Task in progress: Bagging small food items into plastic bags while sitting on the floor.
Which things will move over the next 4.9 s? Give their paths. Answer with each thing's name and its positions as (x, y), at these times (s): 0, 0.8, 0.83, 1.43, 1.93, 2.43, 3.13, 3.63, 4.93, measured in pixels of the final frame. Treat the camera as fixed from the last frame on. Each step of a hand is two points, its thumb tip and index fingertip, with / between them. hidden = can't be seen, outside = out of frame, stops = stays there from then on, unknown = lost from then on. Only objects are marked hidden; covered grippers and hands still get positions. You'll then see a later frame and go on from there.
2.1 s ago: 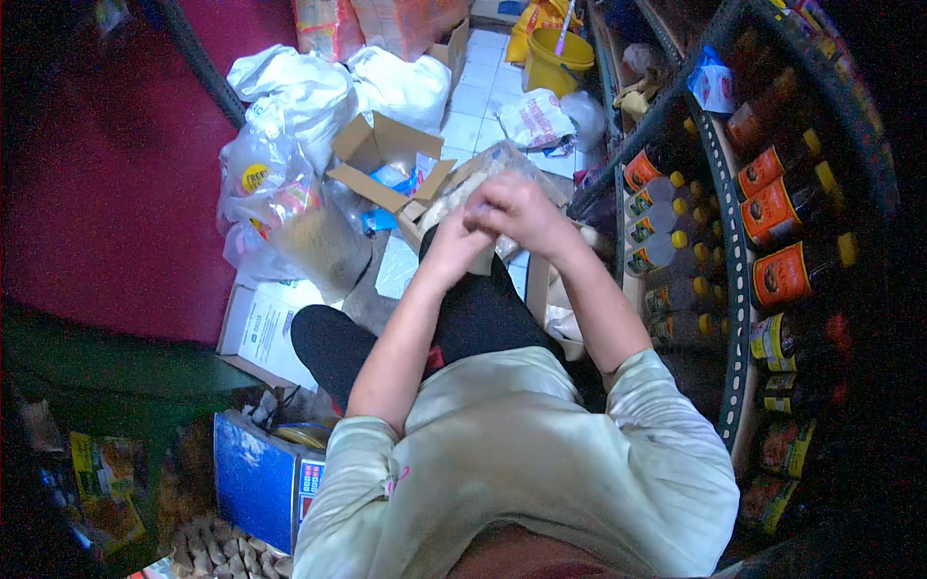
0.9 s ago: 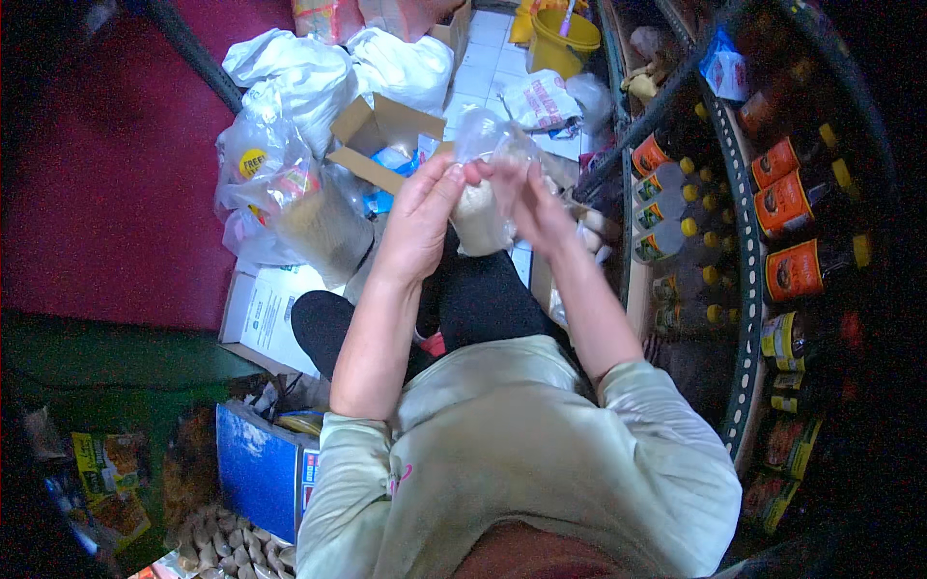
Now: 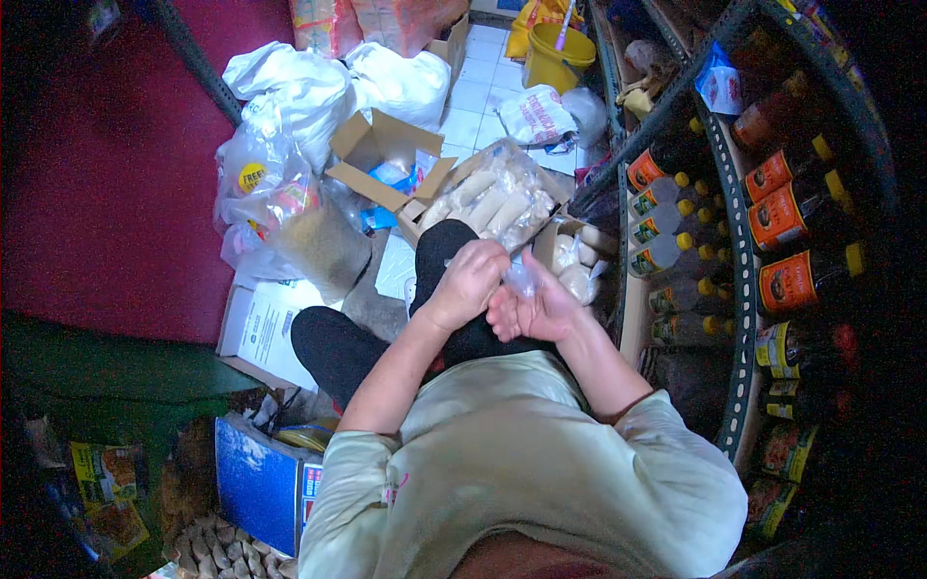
small clear plastic bag of white grains: (490, 289) (477, 251) (474, 250) (532, 285) (467, 239) (452, 257) (480, 250) (481, 248) (500, 240)
left hand: (499, 282)/(504, 265) (493, 245)/(490, 235) (487, 239)/(484, 228) (516, 257)/(525, 243) (462, 234)/(469, 224) (452, 229)/(450, 220) (481, 227)/(485, 226) (481, 215)/(485, 222) (497, 205)/(484, 174)
right hand: (530, 251)/(499, 306) (538, 239)/(529, 228) (536, 238)/(529, 229) (530, 229)/(518, 213) (478, 224)/(481, 227) (460, 243)/(461, 231) (492, 232)/(497, 227) (493, 227)/(499, 224) (502, 234)/(498, 215)

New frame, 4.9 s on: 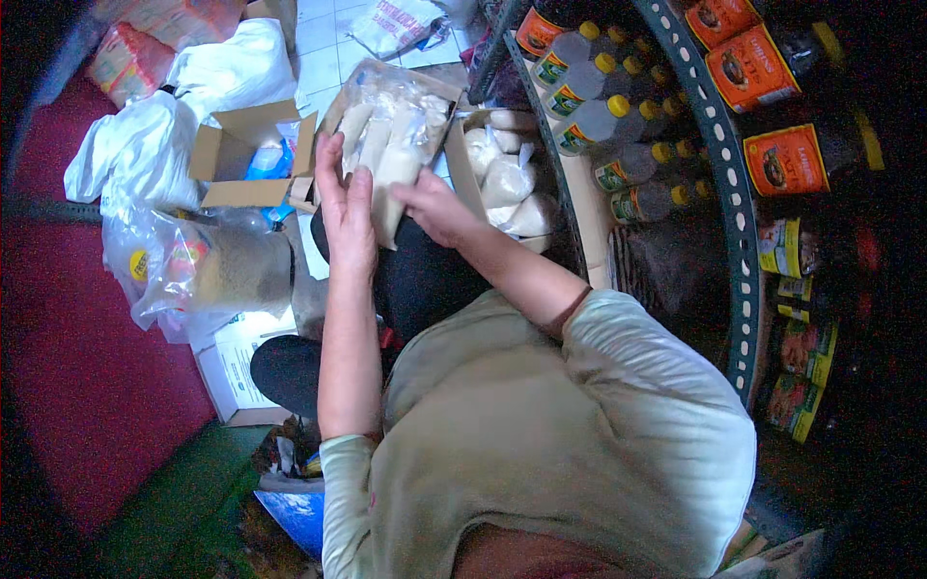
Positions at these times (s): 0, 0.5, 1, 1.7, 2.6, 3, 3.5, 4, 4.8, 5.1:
small clear plastic bag of white grains: (388, 203) (507, 190) (507, 182) stops
small clear plastic bag of white grains: hidden (402, 191) (402, 191) (402, 191) (402, 191) (402, 191) (402, 191) (402, 191) (398, 185) (372, 167)
left hand: (363, 168)/(335, 136) (260, 316)/(257, 303) (266, 327)/(270, 317) (278, 320)/(283, 312) (281, 319)/(285, 309) (281, 321)/(286, 310) (282, 317)/(288, 308) (281, 318)/(287, 308) (280, 315)/(284, 303) (295, 287)/(283, 268)
right hand: (392, 187)/(381, 162) (530, 137)/(517, 141) (422, 132)/(420, 121) (409, 181)/(398, 171) (409, 166)/(411, 163) (408, 181)/(410, 181) (401, 168)/(402, 166) (404, 165)/(406, 164) (394, 182)/(388, 176) (382, 151)/(368, 148)

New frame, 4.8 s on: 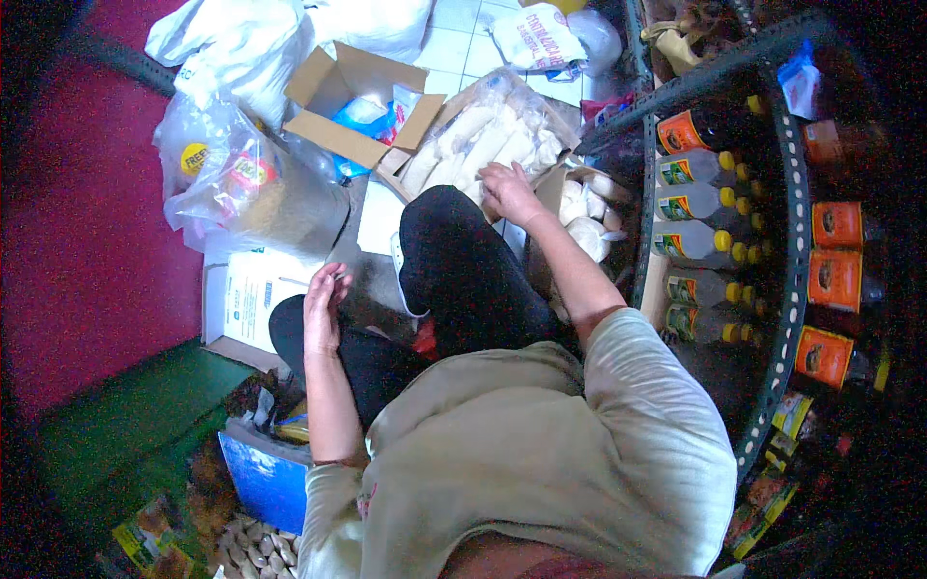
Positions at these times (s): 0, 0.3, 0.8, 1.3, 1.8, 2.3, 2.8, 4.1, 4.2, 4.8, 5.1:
small clear plastic bag of white grains: (488, 200) (491, 181) (501, 203) (501, 185) (498, 265) (511, 263) (511, 245) (503, 239) (488, 234) (477, 274) (495, 265)
left hand: (328, 276)/(335, 264) (366, 261)/(358, 235) (526, 215)/(484, 155) (518, 225)/(480, 169) (520, 246)/(504, 178) (521, 146)/(532, 172) (564, 209)/(552, 211) (528, 259)/(495, 180) (511, 263)/(472, 178) (505, 278)/(496, 213) (518, 245)/(520, 212)
right hand: (487, 196)/(484, 187) (508, 170)/(498, 161) (575, 206)/(578, 192) (603, 222)/(603, 147) (513, 228)/(510, 209) (592, 185)/(548, 165) (549, 183)/(475, 161) (518, 223)/(522, 212) (509, 217)/(516, 200) (493, 239)/(497, 223) (502, 221)/(500, 204)

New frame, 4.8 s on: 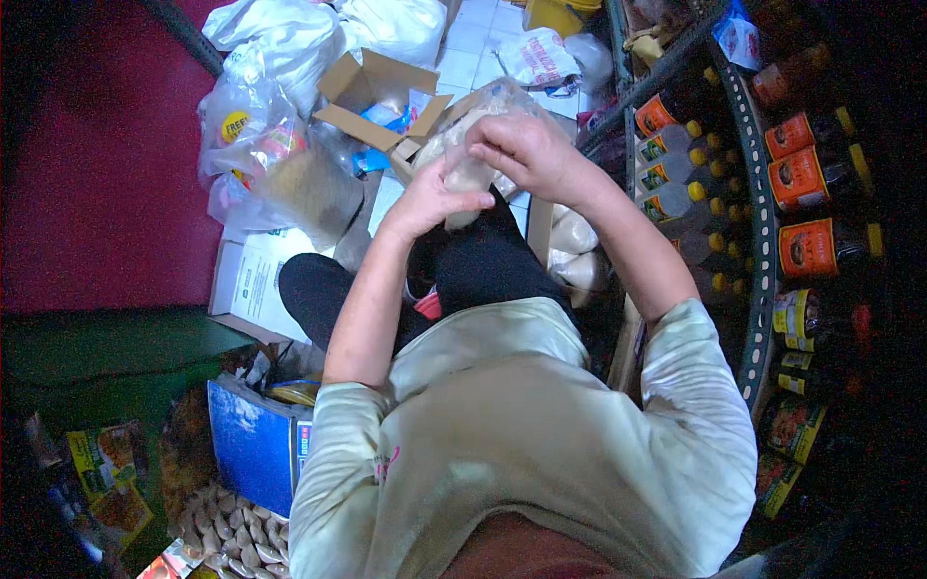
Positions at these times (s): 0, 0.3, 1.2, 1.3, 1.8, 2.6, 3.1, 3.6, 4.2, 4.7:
small clear plastic bag of white grains: (466, 191) (478, 169) (485, 169) (479, 168) (496, 177) (497, 182) (478, 194) stops
left hand: (491, 201)/(485, 156) (499, 163)/(501, 142) (484, 71)/(482, 112) (478, 65)/(484, 105) (513, 116)/(511, 135) (508, 189)/(504, 167) (499, 176)/(502, 162) (493, 165)/(500, 155) (487, 154)/(496, 154) (480, 150)/(496, 160)
right hand: (477, 148)/(480, 139) (479, 117)/(478, 109) (527, 143)/(462, 123) (524, 143)/(457, 122) (554, 147)/(501, 131) (493, 158)/(498, 152) (470, 143)/(465, 129) (478, 128)/(485, 122) (490, 125)/(483, 122) (489, 110)/(481, 113)

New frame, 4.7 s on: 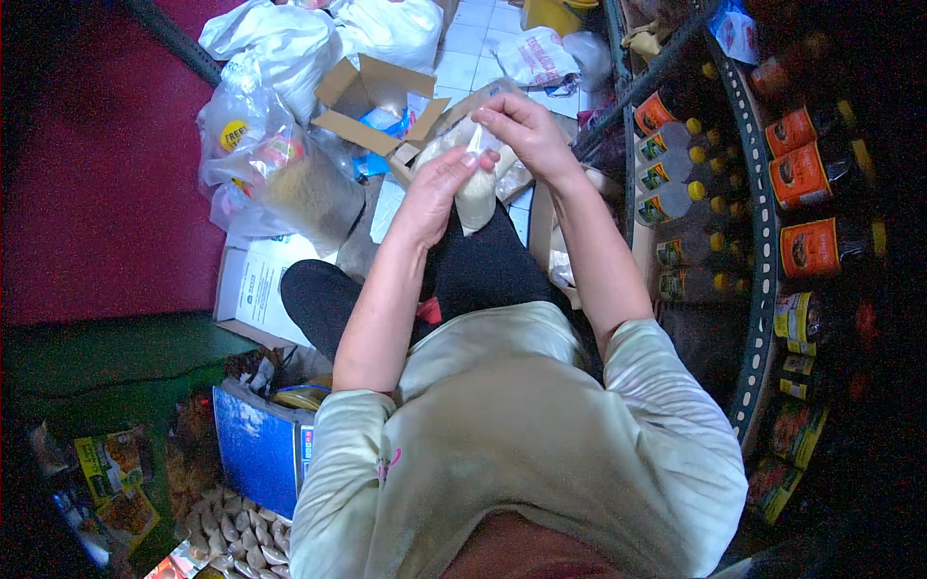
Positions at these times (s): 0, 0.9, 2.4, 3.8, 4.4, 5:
small clear plastic bag of white grains: (475, 197) (461, 147) (484, 171) (481, 205) (465, 196) (466, 190)
left hand: (472, 156)/(489, 166) (384, 92)/(404, 103) (481, 121)/(504, 125) (488, 179)/(490, 179) (481, 163)/(488, 158) (423, 139)/(441, 146)
right hand: (480, 115)/(473, 118) (486, 207)/(521, 141) (490, 83)/(488, 83) (502, 176)/(489, 148) (493, 138)/(499, 140) (507, 164)/(441, 196)

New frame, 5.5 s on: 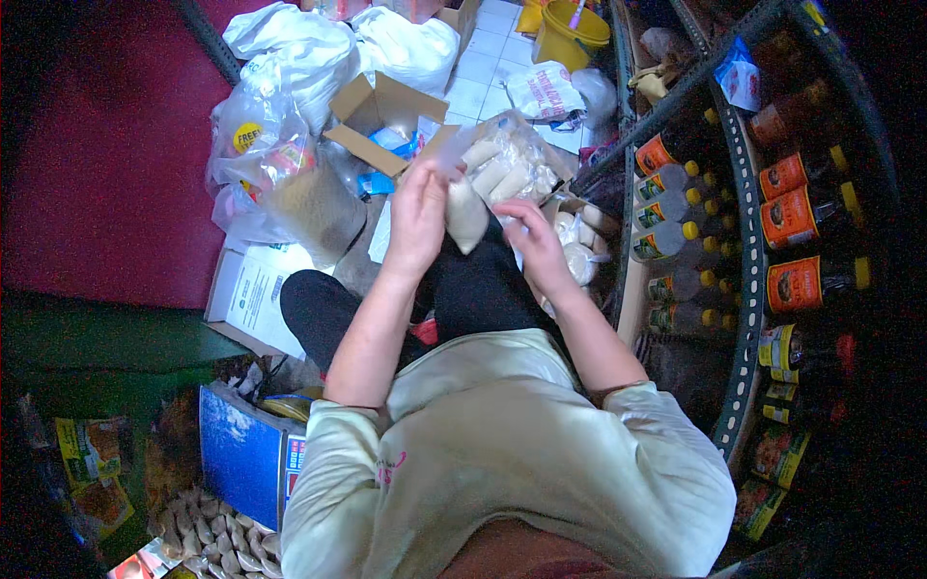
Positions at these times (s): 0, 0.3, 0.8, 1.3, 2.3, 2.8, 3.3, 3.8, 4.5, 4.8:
small clear plastic bag of white grains: (463, 214) (426, 238) (397, 265) (650, 218) (462, 232) (469, 227) (477, 219) (480, 214) (535, 226) (561, 299)
left hand: (449, 174)/(454, 173) (446, 217)/(455, 198) (425, 218)/(429, 215) (562, 217)/(584, 203) (452, 200)/(456, 188) (470, 207)/(471, 206) (470, 188)/(475, 188) (481, 193)/(484, 191) (420, 163)/(397, 135) (298, 247)/(308, 233)
right hand: (499, 228)/(495, 209) (466, 211)/(452, 246) (492, 196)/(474, 186) (472, 186)/(470, 179) (469, 215)/(470, 203) (483, 209)/(489, 202) (486, 202)/(490, 195) (490, 177)/(492, 165) (550, 209)/(544, 206) (578, 281)/(576, 292)

